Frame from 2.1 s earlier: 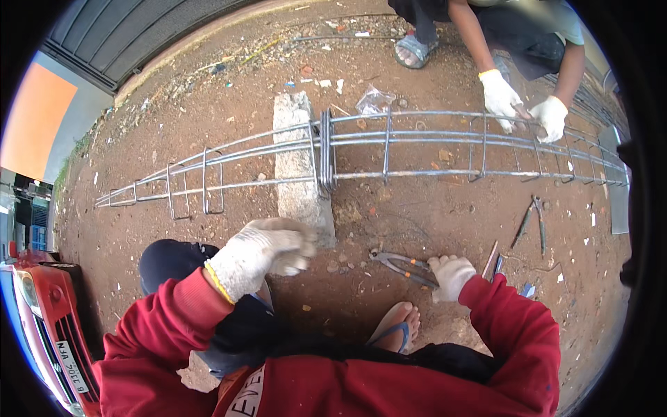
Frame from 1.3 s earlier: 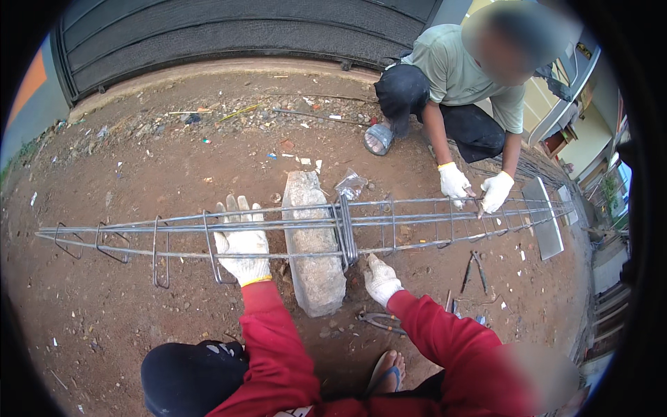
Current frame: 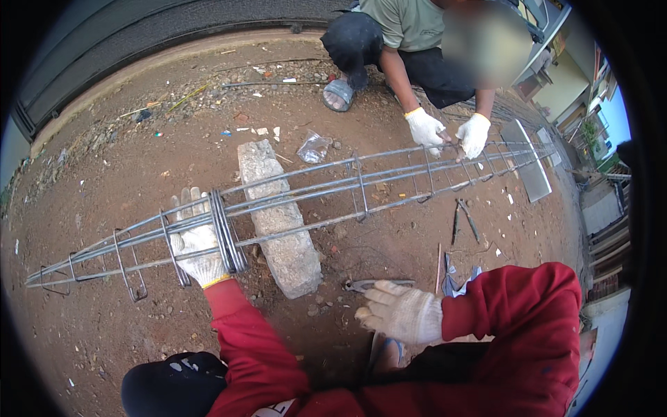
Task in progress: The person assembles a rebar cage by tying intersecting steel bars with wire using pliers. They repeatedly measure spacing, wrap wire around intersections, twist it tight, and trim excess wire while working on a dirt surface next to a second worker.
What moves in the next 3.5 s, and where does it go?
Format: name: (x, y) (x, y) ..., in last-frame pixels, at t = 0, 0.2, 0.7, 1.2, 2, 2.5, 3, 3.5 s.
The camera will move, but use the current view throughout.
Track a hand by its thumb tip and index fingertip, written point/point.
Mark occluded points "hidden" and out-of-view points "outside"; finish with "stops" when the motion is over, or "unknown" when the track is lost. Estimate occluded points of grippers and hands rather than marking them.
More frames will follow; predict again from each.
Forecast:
concrete block: (277, 219) (277, 219) (277, 219) (277, 219) (277, 219) (278, 218) (279, 219) (294, 200)
left hand: (169, 222)/(176, 196) (165, 225)/(172, 194) (216, 277)/(219, 270) (264, 291)/(268, 295) (255, 267)/(257, 254) (249, 225)/(247, 219) (237, 217)/(233, 215) (238, 209)/(224, 196)
right hand: (381, 325)/(361, 313) (436, 296)/(430, 288) (449, 263)/(453, 262) (436, 261)/(439, 262) (348, 253)/(336, 235) (348, 321)/(336, 291) (284, 294)/(335, 255) (323, 275)/(359, 224)

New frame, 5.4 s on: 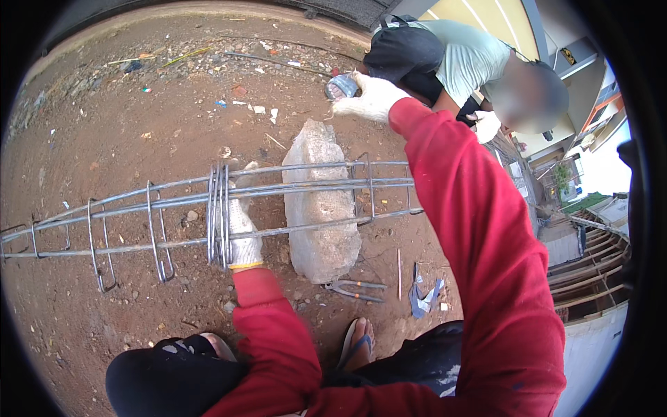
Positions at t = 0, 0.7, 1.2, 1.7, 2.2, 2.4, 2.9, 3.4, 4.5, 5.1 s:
long rebar cage: (292, 190) (288, 170) stops
pink measuring stick: (399, 273) (399, 273) (399, 274) (406, 260) (370, 233) (344, 215) (314, 208) (305, 218) stops
bunch of steel stirrups: (219, 216) (214, 215) (214, 215) (214, 215) (214, 215) (214, 215) (214, 215) (210, 211) (205, 213) (205, 213)
single steel stirrup: hidden hidden hidden hidden hidden hidden hidden (213, 202) (223, 192) (241, 186)
left hand: (219, 194)/(216, 182) (228, 212)/(242, 208) (264, 290)/(272, 290) (293, 295)/(300, 300) (377, 276)/(375, 279) (370, 250)/(368, 251) (232, 250)/(225, 252) (208, 249)/(209, 240) (222, 234)/(226, 228) (247, 228)/(251, 221)
right hand: (335, 109)/(355, 81) (402, 288)/(406, 290) (396, 254)/(398, 252) (409, 272)/(404, 261) (386, 254)/(375, 225) (360, 240)/(346, 225) (325, 216)/(312, 196) (331, 221)/(317, 199) (329, 223)/(315, 202) unknown

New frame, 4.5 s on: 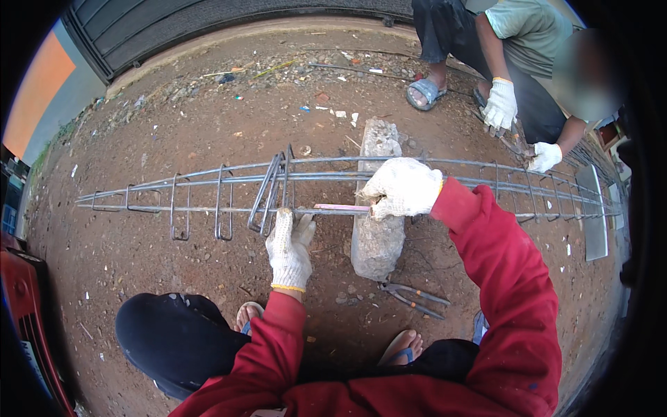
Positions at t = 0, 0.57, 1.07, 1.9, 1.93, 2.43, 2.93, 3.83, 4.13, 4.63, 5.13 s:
pink measuring stick: (352, 207) (353, 208) (354, 208) (434, 327) stops
bunch of steel stirrups: (267, 195) (267, 195) (267, 195) (267, 195) (267, 195) (267, 195) (267, 195) (266, 176) (224, 185) (219, 197) (219, 197)
single steel stirrup: (289, 179) (305, 177) (312, 182) (306, 179) (306, 178) (310, 178) (313, 183) stops
left hand: (280, 213)/(288, 211) (303, 211)/(311, 207) (293, 216)/(300, 211) (288, 212)/(287, 208) (287, 212)/(286, 207) (289, 210)/(283, 199) (271, 220)/(272, 212) (225, 193)/(254, 171) (189, 208)/(211, 180) (353, 274)/(349, 280) (373, 306)/(370, 297)

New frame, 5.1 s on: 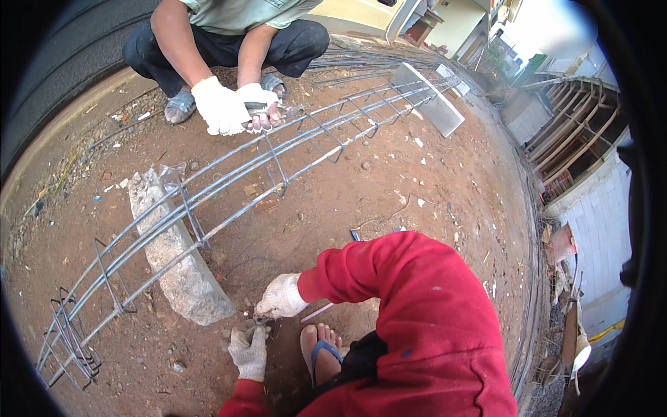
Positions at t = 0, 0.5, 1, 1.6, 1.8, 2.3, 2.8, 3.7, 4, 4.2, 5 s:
pliers with orange bands: (281, 308) (280, 309) (279, 306) (298, 332) (291, 331) stops
thin tie wire: hidden hidden hidden hidden hidden hidden hidden hidden hidden (275, 259) (299, 260)
left hand: (260, 330)/(252, 324) (277, 322)/(266, 302) (295, 312)/(287, 302) (300, 337)/(297, 346) (252, 341)/(253, 336) (178, 325)/(182, 318) (149, 345)/(155, 336) (133, 362)/(135, 357) (138, 354)/(139, 349) (137, 350)/(139, 345) (213, 351)/(211, 356)
right hand: (274, 315)/(273, 315) (289, 311)/(287, 309) (280, 302)/(281, 298) (260, 303)/(261, 304) (242, 316)/(244, 319) (213, 343)/(214, 346) (181, 355)/(183, 356) (262, 345)/(264, 332) (293, 265)/(288, 253) (293, 268)/(290, 258) (306, 274)/(311, 262)

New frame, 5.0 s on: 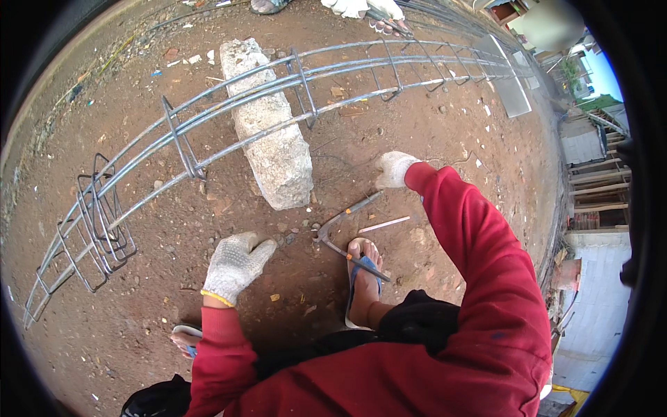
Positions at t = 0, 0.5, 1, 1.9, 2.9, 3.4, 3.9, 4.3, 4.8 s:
thin tie wire: (370, 172) (370, 186) (378, 188) (244, 208) (228, 215) (225, 233) (213, 177) (209, 171) (212, 164)
left hand: (271, 244)/(263, 250) (291, 250)/(292, 242) (305, 239)/(305, 214) (232, 220)/(239, 208) (226, 226)/(226, 214) (208, 244)/(211, 234) (199, 220)/(199, 210) (199, 185)/(200, 179) (205, 173)/(206, 166)
right hand: (374, 187)/(379, 177) (372, 197)/(380, 193) (388, 195)/(384, 187) (251, 192)/(228, 138) (235, 215)/(209, 186) (229, 217)/(190, 179) (222, 173)/(196, 150) (219, 170)/(202, 154) (215, 170)/(195, 155)

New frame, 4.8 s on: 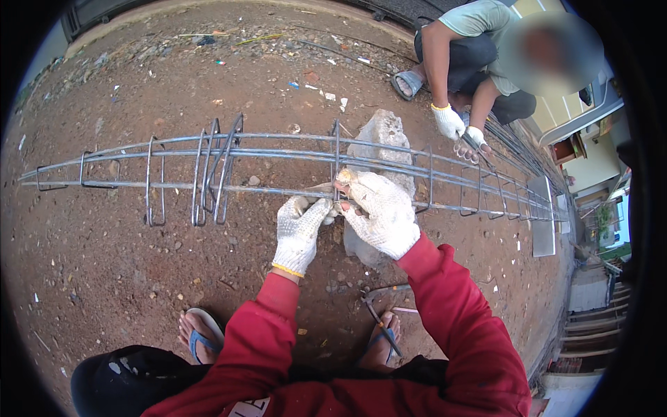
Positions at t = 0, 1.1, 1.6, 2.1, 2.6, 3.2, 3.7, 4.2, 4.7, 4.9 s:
single steel stirrup: (337, 158) (334, 158) (325, 158) (325, 158) (339, 165) (319, 163) (332, 163) (337, 161) stops
thin tie wire: (336, 198) (338, 195) (336, 194) (335, 193) (338, 211) hidden hidden (340, 219) (339, 216) (339, 213)
left hand: (325, 201)/(326, 196) (340, 209)/(338, 201) (341, 209)/(340, 204) (339, 206)/(341, 206) (338, 209)/(326, 211) (307, 204)/(305, 195) (321, 204)/(318, 198) (335, 202)/(334, 210) (337, 204)/(322, 218) (340, 202)/(320, 218)
right hand: (347, 206)/(340, 185) (342, 199)/(342, 165) (338, 183)/(334, 167) (333, 183)/(337, 169) (354, 241)/(341, 219) (338, 226)/(340, 218) (374, 225)/(369, 207) (351, 243)/(348, 225) (349, 236)/(341, 215) (353, 236)/(345, 213)

